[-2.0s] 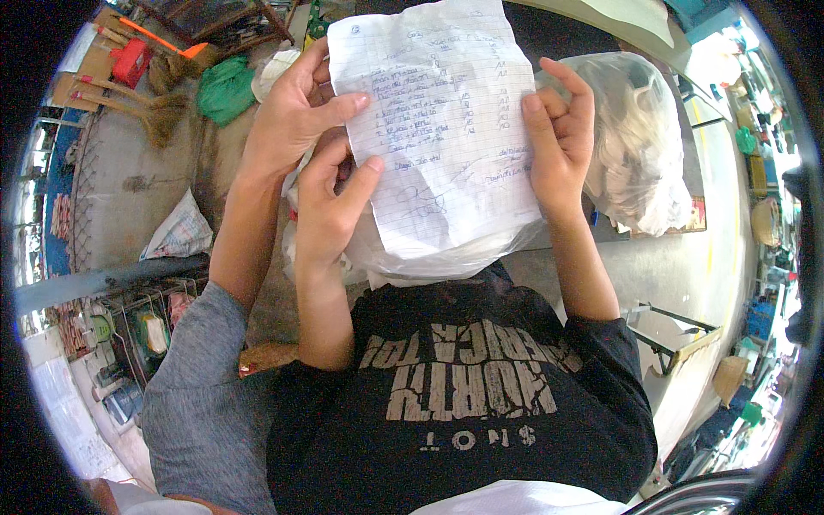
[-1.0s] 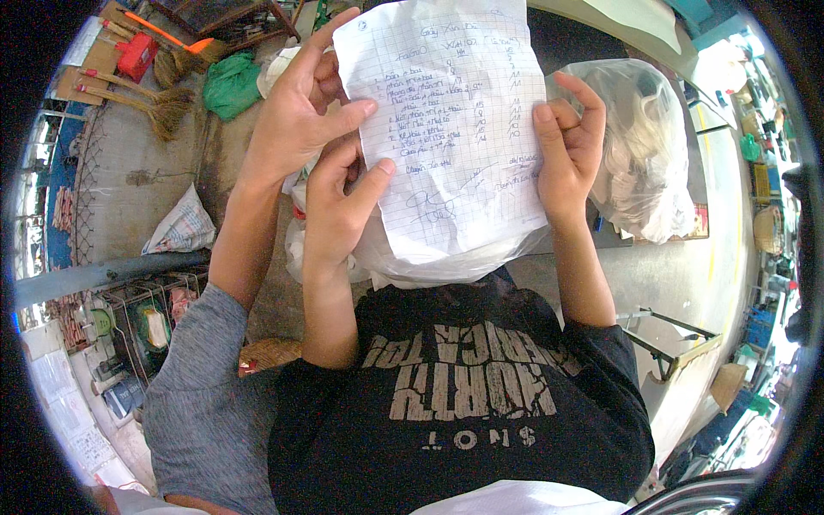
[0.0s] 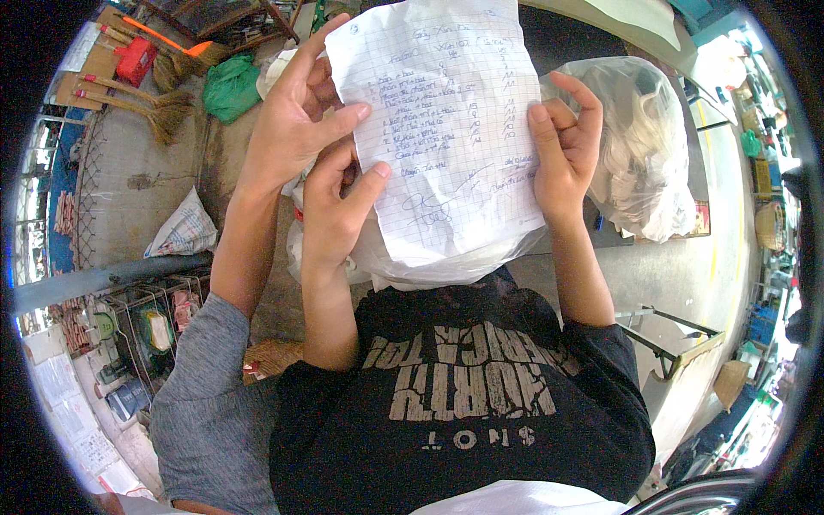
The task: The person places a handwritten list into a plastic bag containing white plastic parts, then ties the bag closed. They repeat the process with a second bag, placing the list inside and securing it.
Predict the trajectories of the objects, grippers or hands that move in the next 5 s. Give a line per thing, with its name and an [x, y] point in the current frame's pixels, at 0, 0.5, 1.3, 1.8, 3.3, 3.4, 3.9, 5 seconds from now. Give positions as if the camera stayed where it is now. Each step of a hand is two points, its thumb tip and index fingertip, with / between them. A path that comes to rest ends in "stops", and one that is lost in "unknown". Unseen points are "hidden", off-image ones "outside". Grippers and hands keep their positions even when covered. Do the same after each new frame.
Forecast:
left hand: [332, 102]/[336, 78] [332, 102]/[337, 77] [345, 139]/[390, 109] [346, 132]/[394, 102] [382, 166]/[384, 146] stops

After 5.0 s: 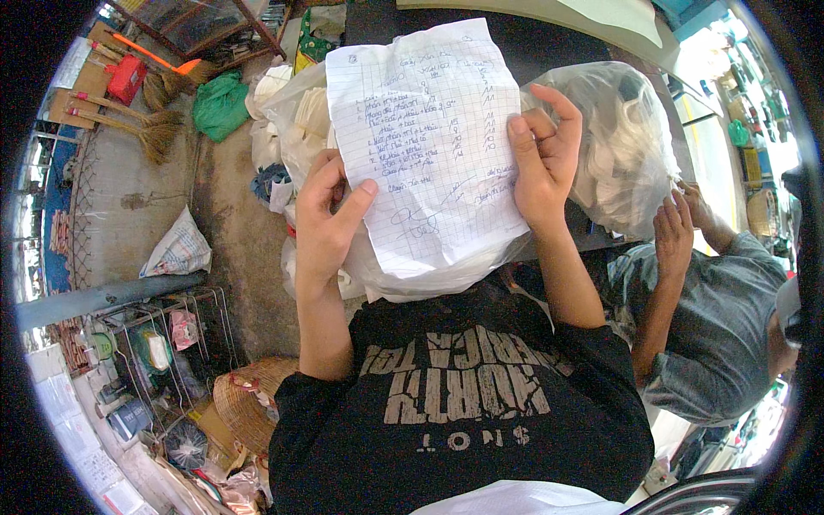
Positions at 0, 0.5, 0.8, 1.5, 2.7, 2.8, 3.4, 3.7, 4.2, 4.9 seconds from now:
handwritten paper list: [427, 147] [559, 118] [606, 116] [582, 153] [589, 189] [589, 191] [538, 185] [504, 203] [501, 228] [503, 234]
clear plastic bag of white shoe parts: [402, 189] [402, 189] [402, 189] [388, 179] [417, 178] [418, 179] [489, 194] [466, 180] [502, 203] [429, 175]
left hand: [370, 182]/[372, 162] [318, 200]/[310, 177] [282, 198]/[264, 167] [381, 252]/[340, 164] [259, 198]/[274, 148] [256, 193]/[272, 146] [398, 349]/[384, 212] [350, 252]/[379, 226] [384, 239]/[373, 173] [319, 168]/[306, 143]
right hand: [509, 123]/[533, 89] [597, 116]/[592, 95] [622, 136]/[614, 114] [635, 164]/[631, 146] [650, 196]/[645, 168] [649, 195]/[644, 169] [608, 196]/[603, 168] [548, 204]/[544, 191] [533, 223]/[537, 216] [533, 221]/[532, 208]

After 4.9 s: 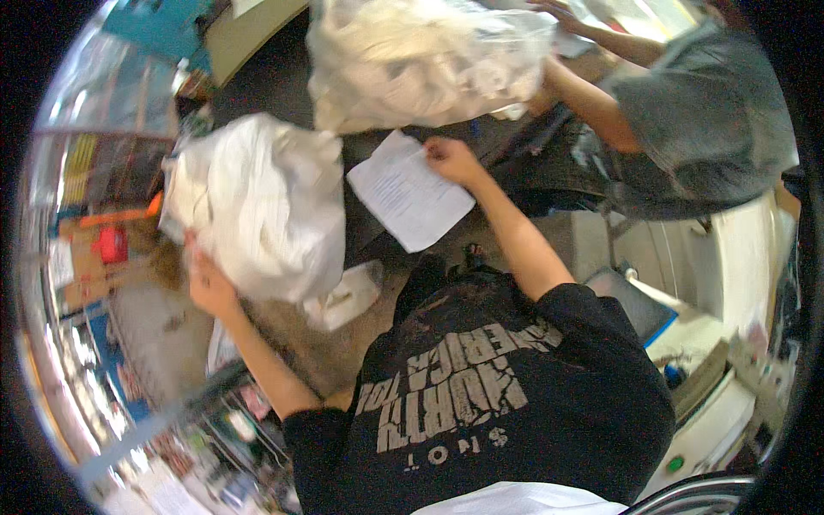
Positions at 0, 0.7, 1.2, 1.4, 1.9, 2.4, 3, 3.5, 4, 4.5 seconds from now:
clear plastic bag of white shoe parts: [257, 206] [242, 206] [238, 211] [234, 212] [227, 212] [230, 213] [262, 209] stops
left hand: [198, 249]/[191, 237] [165, 228]/[179, 228] [162, 228]/[175, 229] [165, 227]/[173, 226] [168, 228]/[172, 226] [171, 227]/[172, 228] [190, 243]/[196, 247] [199, 260]/[208, 255] stops

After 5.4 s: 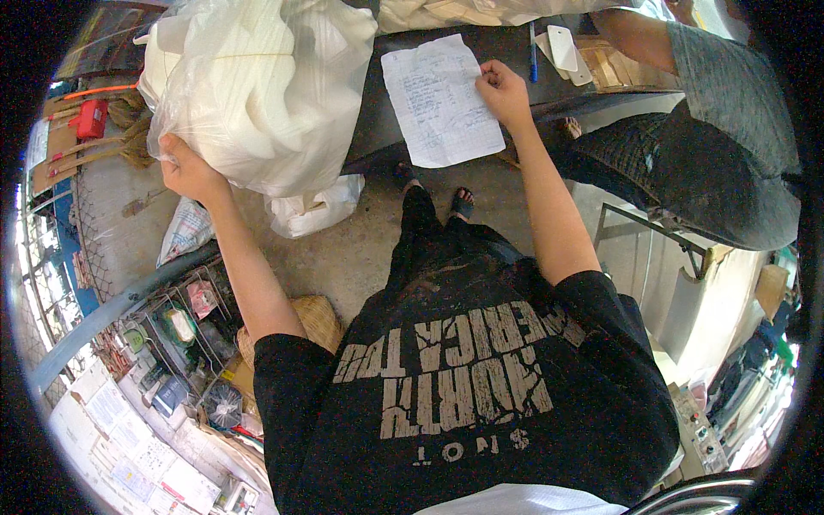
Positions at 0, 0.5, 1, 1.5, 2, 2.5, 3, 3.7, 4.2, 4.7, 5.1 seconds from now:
handwritten paper list: [442, 102] [442, 101] [442, 100] [441, 100] [442, 99] [442, 105] [462, 149] [460, 192] [452, 200] [441, 187] [437, 126]
right hand: [475, 79]/[480, 73] [475, 79]/[481, 72] [475, 78]/[481, 72] [474, 79]/[480, 72] [476, 77]/[478, 68] [477, 82]/[477, 68] [508, 131]/[508, 110] [540, 174]/[544, 134] [537, 177]/[541, 135] [525, 162]/[525, 125] [495, 110]/[500, 89]

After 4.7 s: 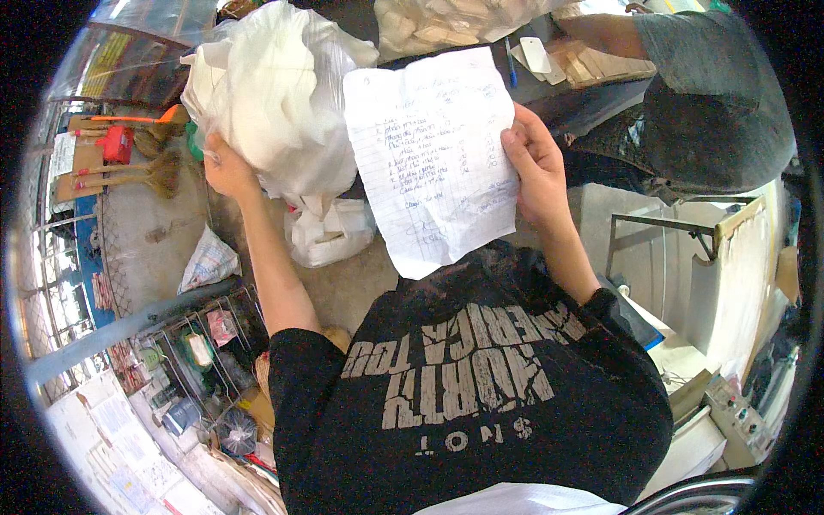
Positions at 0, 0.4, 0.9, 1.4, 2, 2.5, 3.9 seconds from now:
handwritten paper list: [433, 158] [432, 127] [437, 105] [432, 110] [435, 109] [438, 109] [330, 86]
clear plastic bag of white shoe parts: [277, 100] [281, 98] [276, 95] [257, 89] [263, 86] [263, 88] [262, 98]
left hand: [212, 132]/[213, 135] [213, 134]/[219, 133] [222, 138]/[223, 127] [219, 133]/[223, 116] [219, 135]/[222, 121] [220, 134]/[221, 120] [212, 68]/[219, 64]
right hand: [501, 133]/[498, 106] [480, 110]/[483, 94] [426, 101]/[430, 71] [400, 106]/[406, 75] [398, 95]/[403, 75] [398, 97]/[403, 73] [255, 56]/[278, 44]

